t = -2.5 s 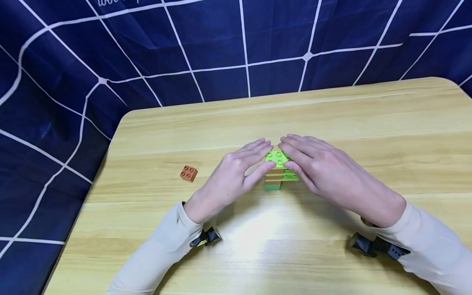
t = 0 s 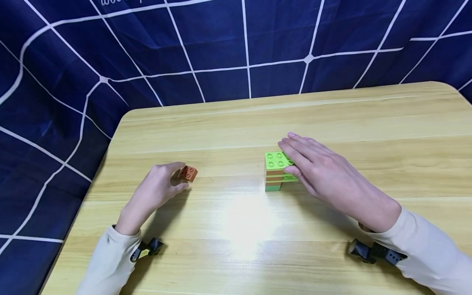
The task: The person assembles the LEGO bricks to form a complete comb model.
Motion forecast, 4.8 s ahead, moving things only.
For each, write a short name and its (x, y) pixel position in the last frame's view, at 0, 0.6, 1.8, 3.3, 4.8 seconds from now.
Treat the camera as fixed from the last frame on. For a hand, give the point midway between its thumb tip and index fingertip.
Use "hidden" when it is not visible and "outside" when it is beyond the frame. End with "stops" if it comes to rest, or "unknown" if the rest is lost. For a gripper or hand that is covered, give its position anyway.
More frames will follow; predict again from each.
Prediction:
orange square brick: (190, 173) (190, 173) (207, 167) (243, 160) (279, 158)
left hand: (193, 175) (193, 179) (211, 167) (246, 160) (281, 159)

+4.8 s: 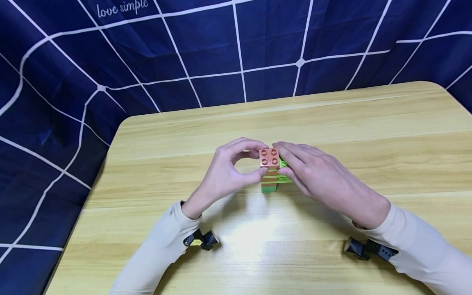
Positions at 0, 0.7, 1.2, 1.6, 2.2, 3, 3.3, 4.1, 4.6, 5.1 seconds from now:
right hand: (285, 159) (281, 154) (278, 154) (277, 156) (277, 156) (278, 156) (278, 156) (281, 153) (283, 153) (319, 159)

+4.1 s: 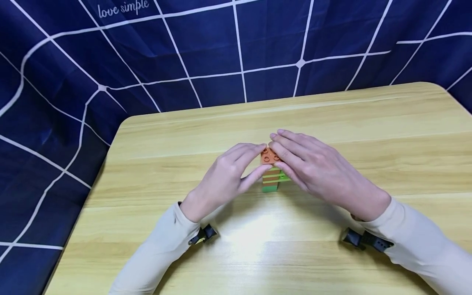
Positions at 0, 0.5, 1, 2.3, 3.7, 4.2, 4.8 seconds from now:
lime green flat plate: hidden hidden (327, 186) (332, 185) (331, 176) (328, 170) (326, 161)
right hand: (281, 153) (282, 153) (319, 159) (344, 183) (346, 177) (344, 170) (342, 162)

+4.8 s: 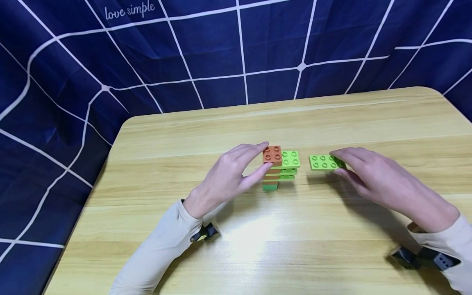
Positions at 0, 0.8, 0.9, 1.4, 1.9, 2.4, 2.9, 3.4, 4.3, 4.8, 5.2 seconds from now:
lime green flat plate: (327, 162) (323, 151) (322, 149) (314, 146) (305, 145) (293, 147) (284, 149) (282, 150) stops
right hand: (343, 163) (339, 151) (339, 149) (330, 146) (320, 144) (307, 145) (298, 148) (294, 150) (292, 149) (291, 147) (287, 149)

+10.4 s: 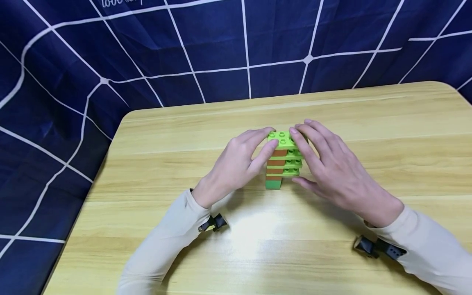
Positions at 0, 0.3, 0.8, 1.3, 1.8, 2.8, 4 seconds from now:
orange square brick: (278, 152) (278, 148) (277, 144) (277, 140) (277, 140) (275, 144) (272, 151)
lime green flat plate: (285, 140) (286, 136) (285, 131) (285, 129) (285, 128) (281, 136) (278, 146)
left hand: (283, 136) (283, 132) (281, 127) (280, 124) (281, 124) (286, 155) (283, 161)
right hand: (299, 154) (301, 156) (301, 149) (303, 148) (303, 151) (298, 158) (289, 165)

